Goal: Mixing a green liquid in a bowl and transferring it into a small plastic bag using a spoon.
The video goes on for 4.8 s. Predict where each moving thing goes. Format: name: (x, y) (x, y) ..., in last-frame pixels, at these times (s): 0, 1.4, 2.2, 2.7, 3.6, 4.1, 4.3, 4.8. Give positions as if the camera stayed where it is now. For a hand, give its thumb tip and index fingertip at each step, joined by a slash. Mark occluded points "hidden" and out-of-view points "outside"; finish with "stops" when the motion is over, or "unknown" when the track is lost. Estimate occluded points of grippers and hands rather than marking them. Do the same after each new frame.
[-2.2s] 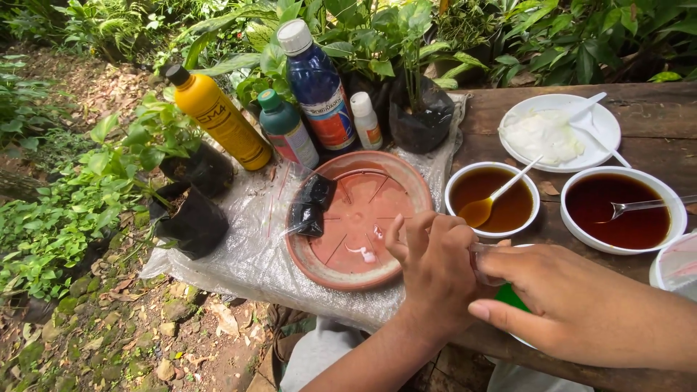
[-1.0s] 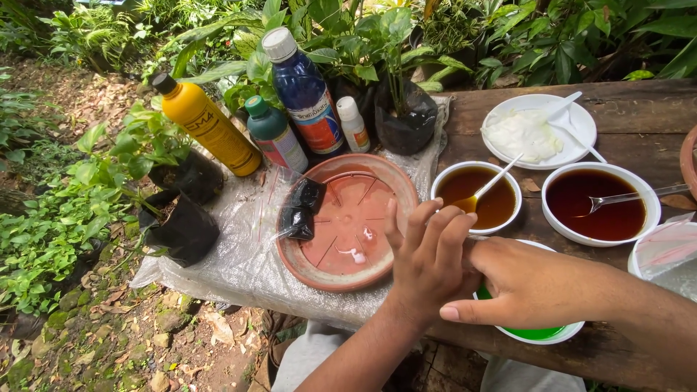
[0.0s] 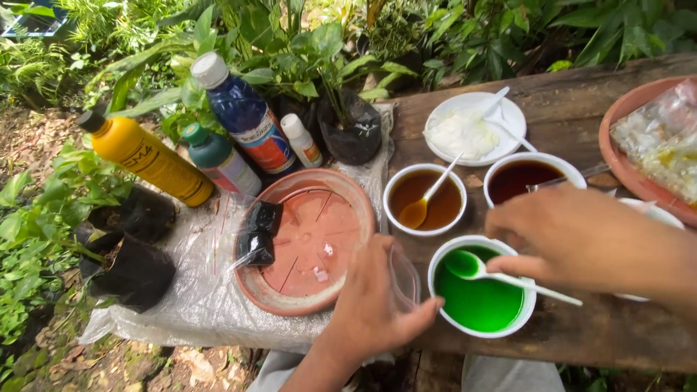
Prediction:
white plastic spoon: (503, 279) (492, 257) (484, 257) (485, 248) (463, 264) (461, 269) (461, 271) (488, 240)
small clear plastic bag: (403, 279) (404, 282) (421, 278) (419, 286) (450, 279) (442, 276) (441, 280) (408, 276)
left hand: (439, 299)/(400, 253) (440, 304)/(411, 277) (453, 303)/(417, 266) (449, 309)/(417, 277) (481, 295)/(440, 266) (459, 291)/(445, 263) (464, 293)/(435, 268) (431, 290)/(401, 272)
right hand: (486, 274)/(513, 254) (525, 224)/(522, 236) (505, 233)/(511, 241) (517, 219)/(525, 232) (484, 260)/(496, 264) (452, 285)/(462, 289) (499, 267)/(488, 274) (535, 219)/(531, 216)

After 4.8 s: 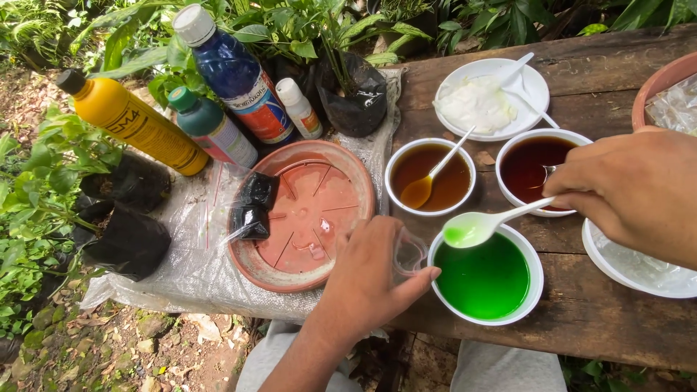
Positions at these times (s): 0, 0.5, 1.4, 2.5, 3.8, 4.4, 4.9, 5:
white plastic spoon: (499, 219) (505, 227) (511, 227) (433, 271) (505, 228) (500, 229) (506, 231) (503, 235)
small clear plastic bag: (409, 256) (409, 256) (421, 262) (428, 267) (420, 260) stops
left hand: (434, 271)/(403, 251) (436, 272)/(401, 252) (448, 283)/(413, 258) (448, 286)/(423, 254) (447, 282)/(409, 251) (447, 282)/(411, 254) (448, 286)/(414, 256) (450, 288)/(416, 256)
right hand: (554, 198)/(549, 194) (565, 205)/(572, 222) (562, 204)/(553, 197) (440, 278)/(457, 282) (551, 202)/(554, 203) (543, 200)/(543, 208) (557, 199)/(552, 200) (557, 206)/(549, 204)

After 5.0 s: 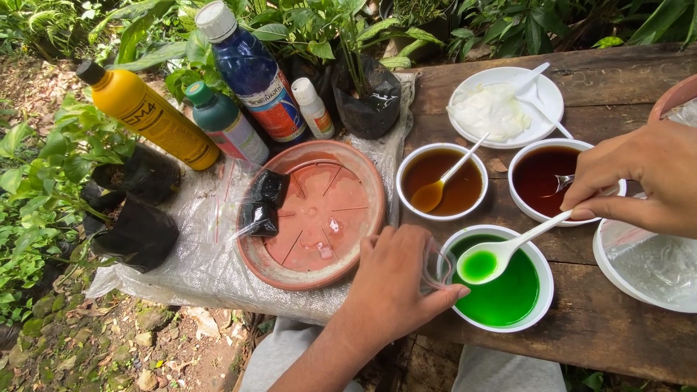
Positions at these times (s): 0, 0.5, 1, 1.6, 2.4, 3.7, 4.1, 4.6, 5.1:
white plastic spoon: (516, 242) (482, 249) (464, 282) (492, 258) (526, 232) (518, 236) (524, 229) (480, 249) (539, 252)
right hand: (573, 215)/(565, 213) (531, 236)/(524, 233) (459, 297)/(465, 285) (521, 263)/(520, 247) (578, 209)/(575, 206) (554, 213)/(556, 215) (579, 203)/(571, 197) (509, 257)/(500, 243) (635, 256)/(617, 243)

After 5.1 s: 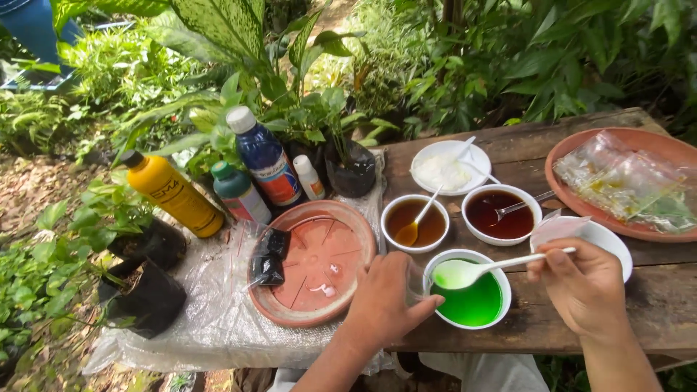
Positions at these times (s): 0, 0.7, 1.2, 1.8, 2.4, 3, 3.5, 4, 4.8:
white plastic spoon: (494, 265) (493, 283) (493, 275) (500, 275) (486, 281) (469, 286) (491, 280) (495, 283) (490, 279)
small clear plastic bag: (419, 286) (420, 274) (419, 276) (425, 282) (425, 286) (422, 288) (415, 285) (397, 287) (408, 279)
left hand: (438, 301)/(412, 281) (440, 292)/(419, 277) (440, 292)/(420, 278) (449, 303)/(425, 278) (451, 308)/(424, 278) (446, 304)/(424, 280) (444, 288)/(416, 279) (430, 285)/(404, 275) (437, 285)/(414, 257)
right hand: (553, 254)/(541, 249) (536, 278)/(528, 278) (533, 274)/(525, 273) (548, 278)/(540, 274) (532, 285)/(528, 276) (510, 300)/(506, 286) (535, 279)/(526, 277) (531, 279)/(524, 283) (528, 276)/(523, 279)

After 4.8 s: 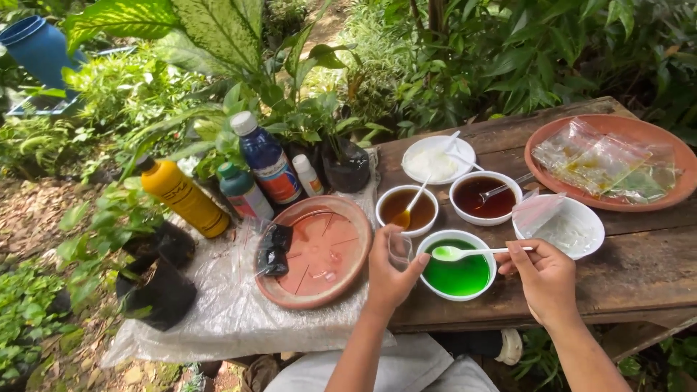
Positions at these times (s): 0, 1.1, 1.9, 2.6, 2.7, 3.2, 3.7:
white plastic spoon: (476, 252) (477, 251) (481, 236) (437, 249) (434, 252) (480, 251) (478, 247)
left hand: (426, 253)/(404, 232) (425, 260)/(407, 241) (431, 255)/(411, 250) stops
right hand: (509, 244)/(506, 249) (511, 246)/(503, 247) (527, 232)/(519, 232) (461, 260)/(451, 255) (457, 266)/(447, 259) (519, 242)/(510, 242) (512, 239)/(505, 243)

